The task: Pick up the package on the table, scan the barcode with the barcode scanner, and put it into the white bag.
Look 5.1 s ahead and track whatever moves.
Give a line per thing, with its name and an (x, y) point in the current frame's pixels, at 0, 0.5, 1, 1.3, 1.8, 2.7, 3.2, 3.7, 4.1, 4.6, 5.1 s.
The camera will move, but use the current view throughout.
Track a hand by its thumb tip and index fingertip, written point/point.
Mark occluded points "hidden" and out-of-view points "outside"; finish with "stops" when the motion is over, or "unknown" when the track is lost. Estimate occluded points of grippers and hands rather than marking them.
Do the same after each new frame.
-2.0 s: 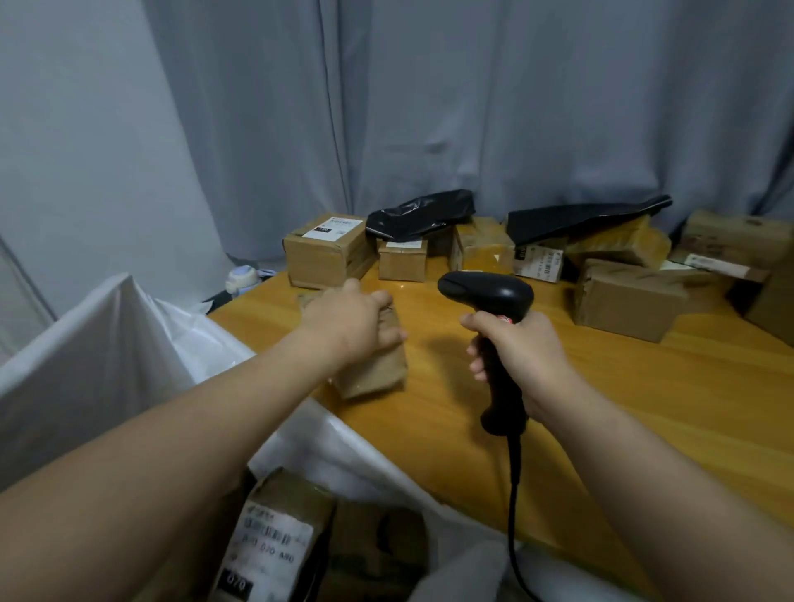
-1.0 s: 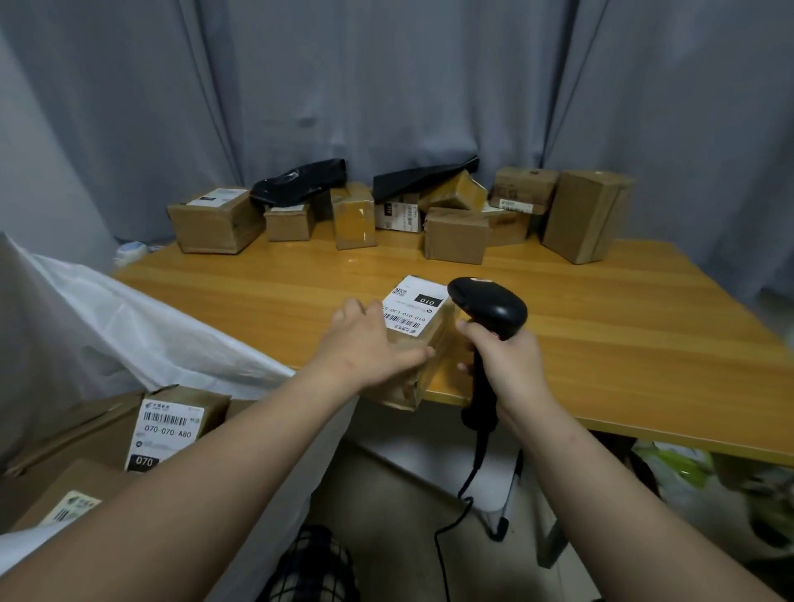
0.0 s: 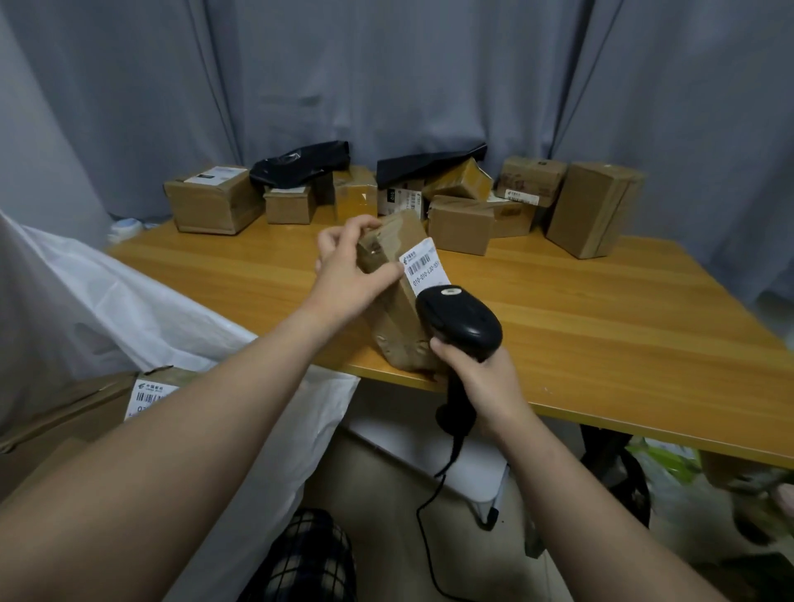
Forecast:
black barcode scanner: (462, 341) (495, 352) (498, 363) (497, 366) (496, 370) (505, 377) (526, 363) (546, 380) (548, 375) (507, 360) (413, 314)
long cardboard box labeled 010: (406, 288) (426, 307) (429, 308) (427, 308) (426, 308) (426, 307) (431, 306) (432, 308) (433, 308) (419, 315) (337, 282)
left hand: (408, 266)/(387, 224) (413, 281)/(418, 228) (416, 314)/(422, 225) (417, 312)/(421, 226) (415, 311)/(419, 226) (417, 308)/(417, 223) (416, 309)/(416, 224) (418, 311)/(418, 223) (422, 309)/(416, 220) (432, 278)/(393, 230) (336, 292)/(301, 249)
right hand: (432, 341)/(447, 316) (459, 359)/(473, 346) (467, 369)/(477, 388) (467, 371)/(473, 388) (466, 375)/(470, 392) (475, 380)/(479, 404) (492, 367)/(503, 392) (506, 381)/(518, 405) (510, 372)/(520, 394) (465, 352)/(476, 327) (373, 304)/(384, 279)

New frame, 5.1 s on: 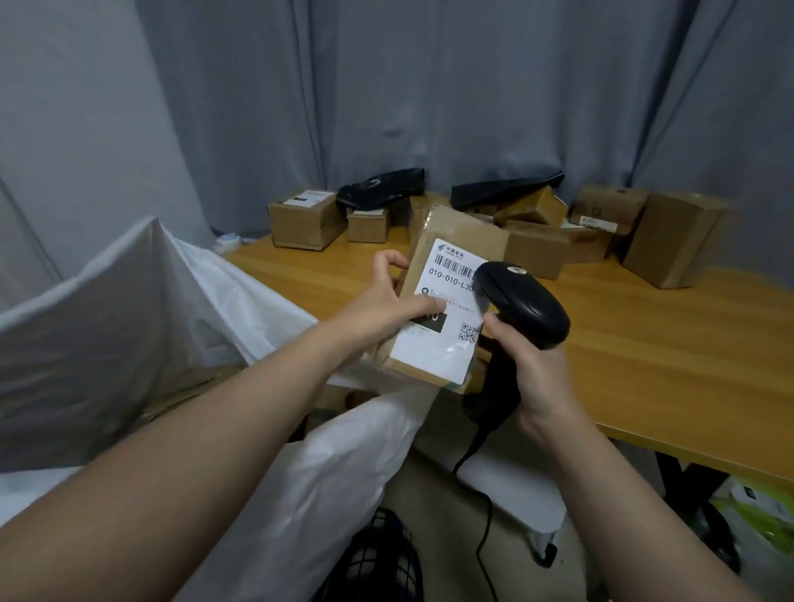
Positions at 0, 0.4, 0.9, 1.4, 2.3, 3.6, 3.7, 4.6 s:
black barcode scanner: (514, 330) (370, 322) (371, 323) (515, 248) (508, 268) (610, 342) (630, 346) (592, 354)
long cardboard box labeled 010: (443, 298) (229, 308) hidden hidden hidden hidden hidden hidden
yellow-taped cardboard box labeled 15H: (427, 206) (427, 206) (427, 206) (427, 206) (443, 218) (495, 306) (487, 326) (526, 310)
left hand: (442, 306)/(413, 268) (244, 307)/(209, 254) (282, 316)/(259, 278) (443, 248)/(427, 223) (459, 220)/(439, 202) (506, 356)/(501, 303) (522, 390)/(543, 328) (513, 372)/(488, 290)
right hand: (479, 319)/(485, 297) (334, 329)/(344, 323) (338, 328)/(350, 322) (493, 230)/(488, 242) (499, 250)/(491, 259) (587, 309)/(575, 325) (603, 312)/(592, 322) (559, 374)/(570, 353)

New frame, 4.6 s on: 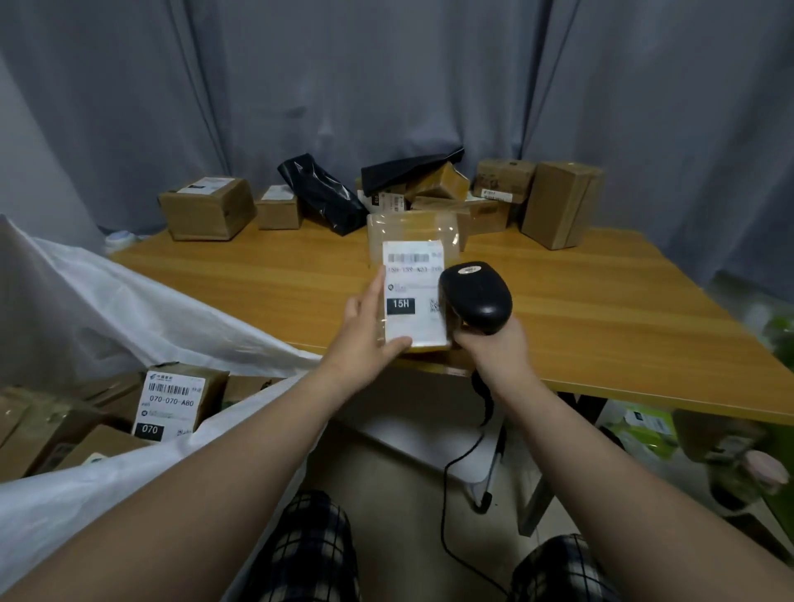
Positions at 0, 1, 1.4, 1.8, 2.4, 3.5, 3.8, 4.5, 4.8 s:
black barcode scanner: (478, 310) (508, 326) (495, 323) (497, 323) (499, 328) (423, 313) (282, 381) (295, 371) (319, 379)
yellow-taped cardboard box labeled 15H: (413, 276) (434, 281) (427, 281) (426, 280) (423, 278) (331, 253) (93, 293) (88, 360) (173, 430)
left hand: (409, 336)/(378, 260) (434, 330)/(394, 283) (430, 331)/(386, 279) (429, 330)/(383, 280) (431, 328)/(383, 277) (336, 302)/(276, 264) (121, 313)/(40, 254) (150, 344)/(132, 295) (191, 359)/(159, 369)
right hand: (451, 332)/(460, 312) (474, 332)/(487, 315) (462, 325)/(472, 333) (463, 326)/(475, 334) (462, 333)/(478, 342) (386, 326)/(393, 315) (243, 395)/(255, 394) (269, 392)/(271, 384) (286, 395)/(298, 388)

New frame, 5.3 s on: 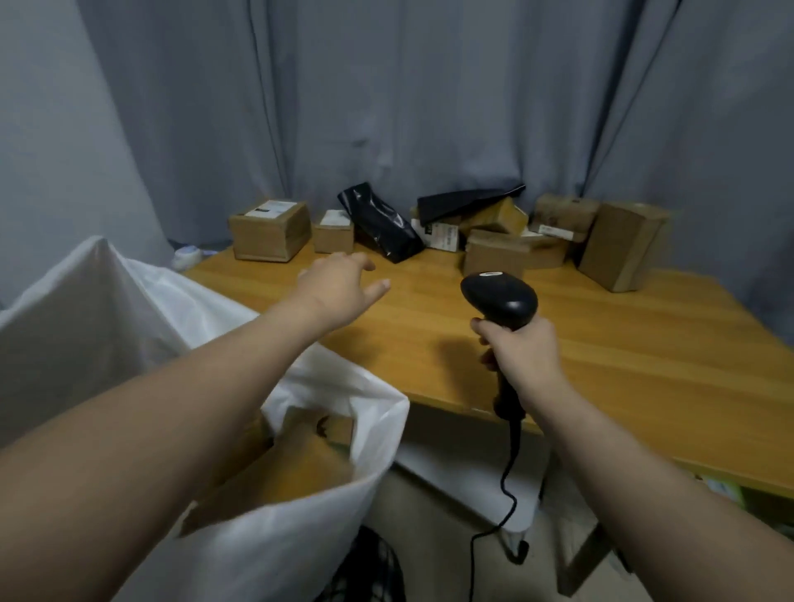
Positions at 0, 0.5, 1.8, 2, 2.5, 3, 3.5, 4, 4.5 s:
black barcode scanner: (502, 318) (580, 280) (590, 374) (576, 381) (605, 374) (605, 348) (595, 334) (581, 345) (581, 345)
small cardboard box labeled 122: (495, 253) (504, 251) (495, 343) (490, 345) (514, 347) (527, 354) (493, 321) (486, 317) (484, 315)
left hand: (389, 279)/(371, 264) (515, 262)/(501, 237) (491, 332)/(486, 312) (480, 315)/(444, 303) (470, 331)/(475, 325) (528, 353)/(490, 342) (504, 346)/(450, 296) (505, 345)/(444, 291) (504, 344)/(442, 292)
right hand: (472, 321)/(481, 319) (562, 264)/(562, 275) (566, 353)/(561, 360) (551, 364)/(551, 366) (575, 355)/(574, 352) (568, 338)/(571, 331) (560, 323)/(568, 344) (547, 346)/(559, 359) (547, 345)/(557, 363)

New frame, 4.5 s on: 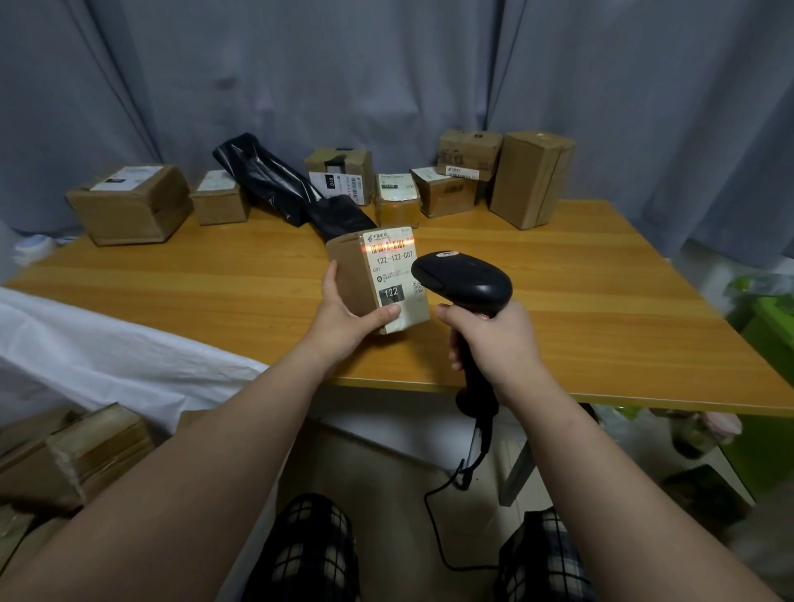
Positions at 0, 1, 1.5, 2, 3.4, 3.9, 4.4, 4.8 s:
black barcode scanner: (469, 303) (470, 308) (495, 283) (454, 289) (417, 256) (452, 275) (466, 310) (487, 321)
small cardboard box labeled 122: (378, 279) (377, 282) (372, 261) (360, 253) (41, 442) stops
flat black mailer labeled 060: (337, 216) (337, 216) (337, 216) (337, 216) (337, 216) (350, 220) (360, 246) (407, 198)
left hand: (400, 309)/(333, 258) (396, 311)/(333, 258) (403, 291)/(332, 233) (383, 282)/(315, 225) (311, 260)/(296, 244) (337, 259)/(343, 259) (361, 271)/(360, 275) (329, 181)/(348, 170)
right hand: (437, 307)/(445, 326) (439, 321)/(451, 339) (461, 301)/(471, 315) (417, 305)/(428, 313) (384, 261)/(390, 270) (430, 265)/(431, 274) (450, 298)/(444, 310) (458, 312)/(458, 308)

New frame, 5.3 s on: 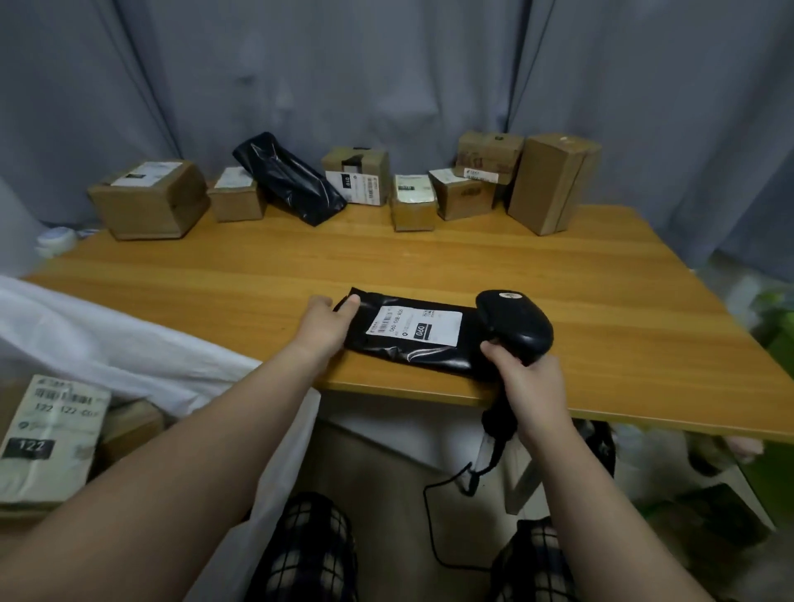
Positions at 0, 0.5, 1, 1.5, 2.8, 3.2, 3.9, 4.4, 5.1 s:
black barcode scanner: (512, 340) (468, 357) (491, 358) (461, 319) (361, 312) (220, 381) (428, 276) (504, 209) (491, 230)
flat black mailer labeled 060: (416, 330) (458, 296) (452, 286) (386, 297) (292, 283) (35, 397) (72, 389) hidden hidden
small yellow-taped box with pale label: (413, 201) (413, 201) (413, 201) (413, 201) (413, 201) (413, 201) (413, 201) (418, 193) (416, 244)
left hand: (355, 294)/(340, 307) (398, 324)/(395, 339) (433, 319)/(434, 321) (380, 327)/(384, 323) (255, 299)/(248, 307) outside (314, 255)/(309, 265) (438, 203)/(413, 180) (433, 258)/(380, 219)
right hand: (483, 342)/(486, 340) (447, 373)/(458, 369) (465, 357)/(465, 354) (434, 327)/(450, 347) (328, 324)/(345, 338) (171, 398)/(204, 398) (399, 277)/(410, 288) (483, 197)/(487, 211) (468, 212)/(468, 227)

